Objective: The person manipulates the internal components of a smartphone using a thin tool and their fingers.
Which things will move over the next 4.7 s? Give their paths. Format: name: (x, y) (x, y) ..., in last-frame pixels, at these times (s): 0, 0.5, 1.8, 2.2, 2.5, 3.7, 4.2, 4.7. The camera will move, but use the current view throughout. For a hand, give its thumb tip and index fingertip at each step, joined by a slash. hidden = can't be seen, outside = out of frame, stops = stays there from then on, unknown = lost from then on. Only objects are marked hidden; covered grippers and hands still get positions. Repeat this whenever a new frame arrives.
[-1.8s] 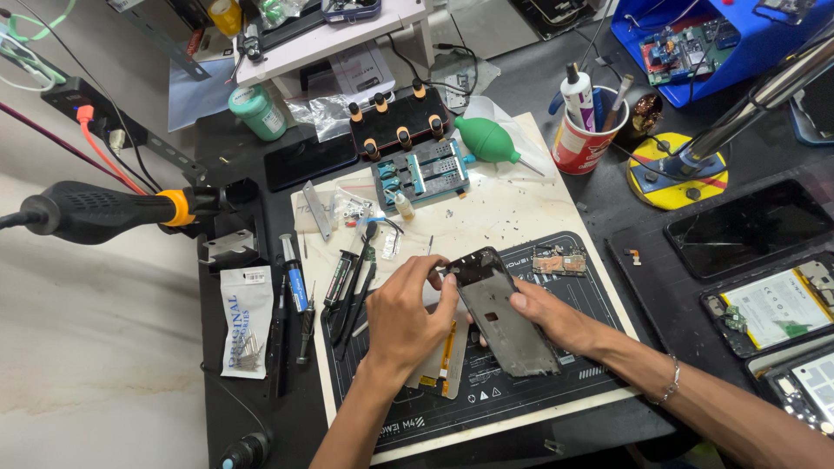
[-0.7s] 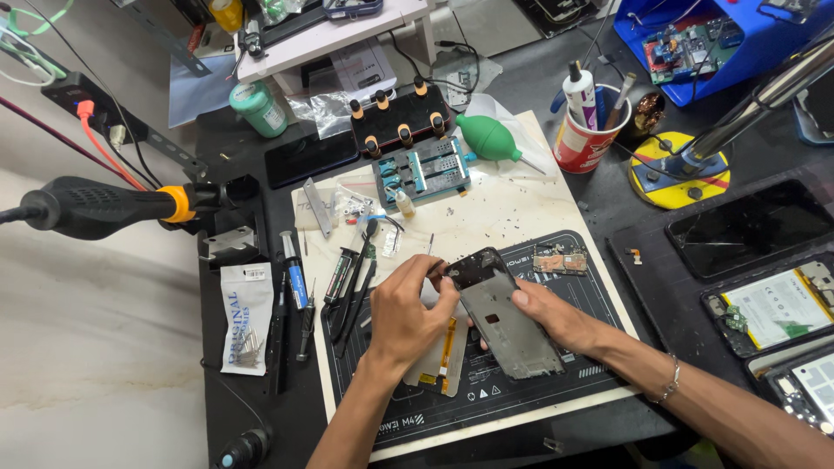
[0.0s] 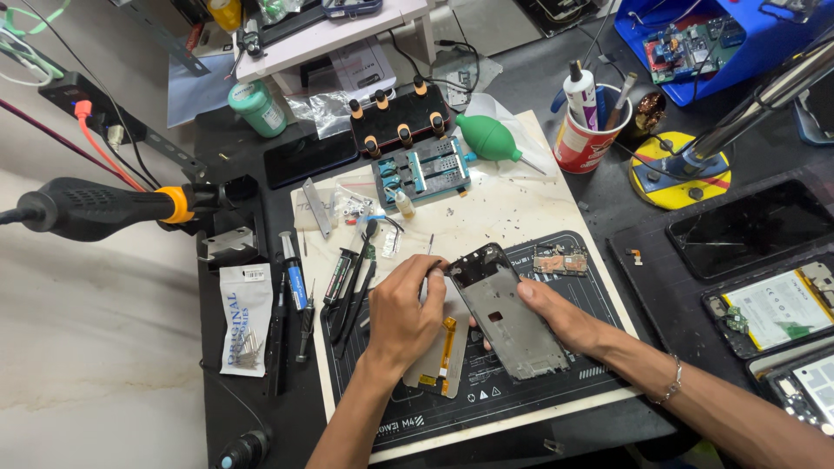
left hand: (435, 270)/(441, 264) (445, 279)/(441, 269) (444, 276)/(443, 270) (443, 279)/(443, 282) (443, 278)/(442, 272) (433, 263)/(433, 258) (445, 274)/(446, 267) (439, 269)/(444, 266)
right hand: (521, 284)/(479, 297) (509, 306)/(476, 297) (520, 295)/(481, 296) (517, 301)/(478, 302) (519, 289)/(481, 299) (525, 273)/(476, 298) (523, 275)/(477, 304) (527, 269)/(479, 301)

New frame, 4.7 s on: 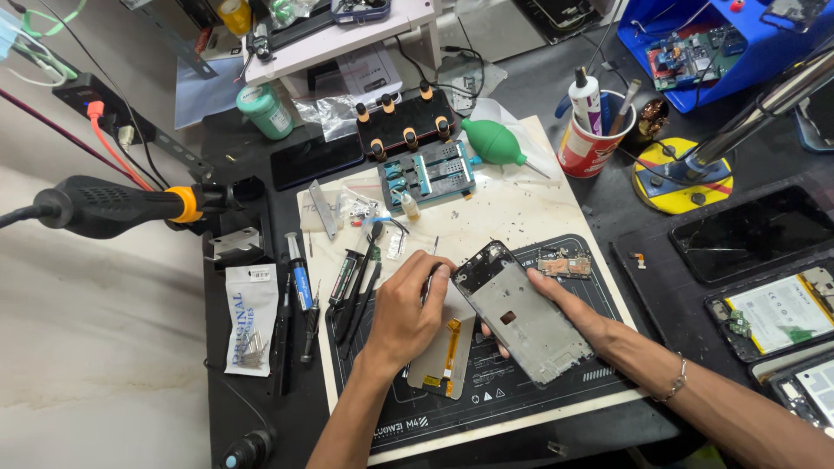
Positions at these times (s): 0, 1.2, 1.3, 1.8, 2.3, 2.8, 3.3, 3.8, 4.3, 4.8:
smartphone midframe with grey metal plate: (521, 313) (517, 313) (514, 312) (509, 315) (509, 326) (526, 313) (524, 318) (533, 313) (530, 315) (495, 309)
thin metal hand tool: hidden hidden hidden (442, 276) (441, 285) (444, 285) (446, 286) (446, 285) (448, 286) (421, 274)
left hand: (444, 271)/(449, 269) (444, 275)/(446, 272) (445, 275)/(447, 270) (448, 281)/(447, 273) (449, 286)/(445, 285) (446, 286)/(448, 281) (449, 290)/(448, 285) (448, 284)/(449, 286) (452, 288)/(452, 283) (425, 268)/(426, 266)
right hand: (531, 273)/(483, 304) (527, 282)/(486, 306) (528, 278)/(487, 298) (519, 296)/(485, 298) (513, 314)/(474, 288) (534, 274)/(489, 306) (534, 285)/(490, 311) (539, 267)/(492, 300) (538, 274)/(488, 306) (498, 354)/(496, 246)

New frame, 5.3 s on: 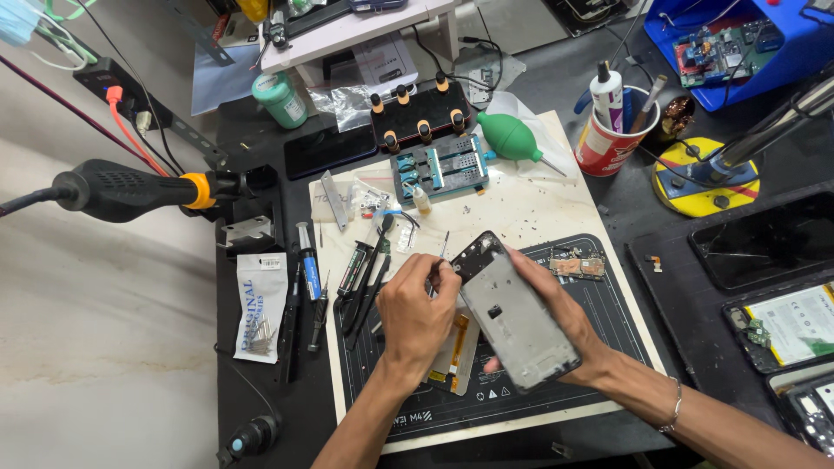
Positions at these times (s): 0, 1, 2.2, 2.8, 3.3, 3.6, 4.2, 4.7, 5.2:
smartphone midframe with grey metal plate: (515, 310) (554, 298) (545, 313) (539, 318) (541, 316) (551, 303) (540, 318) (557, 307) (552, 315)
thin metal hand tool: (438, 268) (469, 270) (465, 276) (465, 280) (466, 277) (465, 269) (466, 276) (466, 273) (466, 280)
left hand: (445, 265)/(444, 268) (463, 267)/(465, 265) (469, 275)/(470, 270) (474, 279)/(469, 281) (469, 274)/(468, 276) (464, 268)/(467, 268) (469, 277)/(467, 278) (458, 270)/(467, 274) (468, 282)/(469, 280)
right hand: (493, 373)/(520, 266) (501, 329)/(540, 247) (510, 341)/(533, 277) (523, 340)/(528, 287) (525, 353)/(536, 290) (503, 328)/(540, 262) (513, 351)/(527, 286) (505, 338)/(540, 263) (503, 342)/(533, 272)

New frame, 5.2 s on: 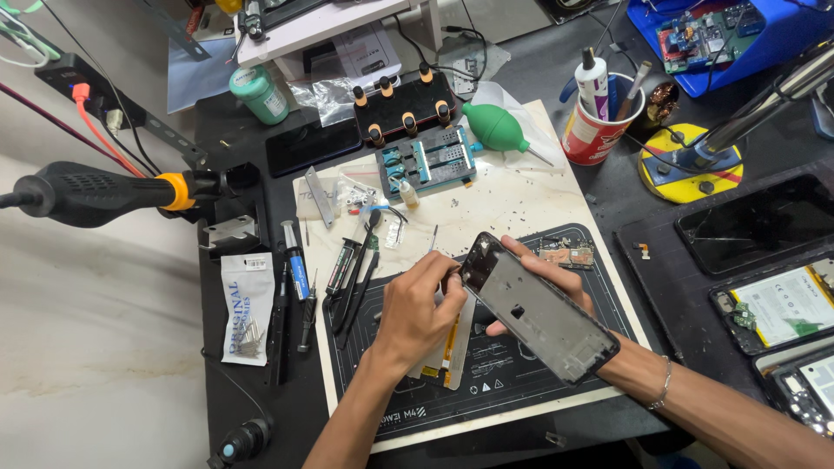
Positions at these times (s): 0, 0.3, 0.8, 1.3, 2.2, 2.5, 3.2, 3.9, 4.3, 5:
smartphone midframe with grey metal plate: (538, 307) (542, 303) (534, 314) (539, 307) (539, 307) (530, 314) (540, 306) (532, 320) (525, 324) (515, 340)
right hand: (491, 336)/(518, 265) (494, 336)/(523, 260) (511, 353)/(524, 285) (498, 335)/(528, 272) (510, 338)/(526, 276) (511, 345)/(518, 289) (495, 329)/(521, 263) (502, 330)/(519, 291) (511, 337)/(508, 293) (493, 338)/(497, 312)

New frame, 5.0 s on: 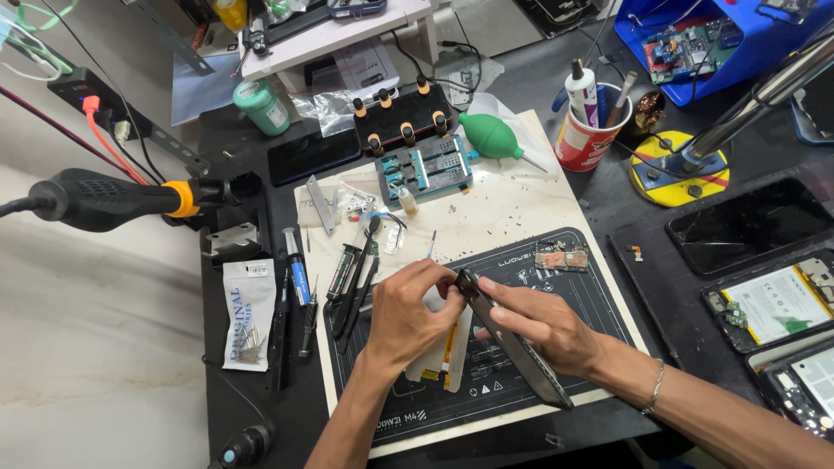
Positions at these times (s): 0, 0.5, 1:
smartphone midframe with grey metal plate: (512, 340) (510, 342) (523, 322)
right hand: (491, 340)/(495, 312) (494, 339)/(495, 314) (503, 350)/(508, 291)

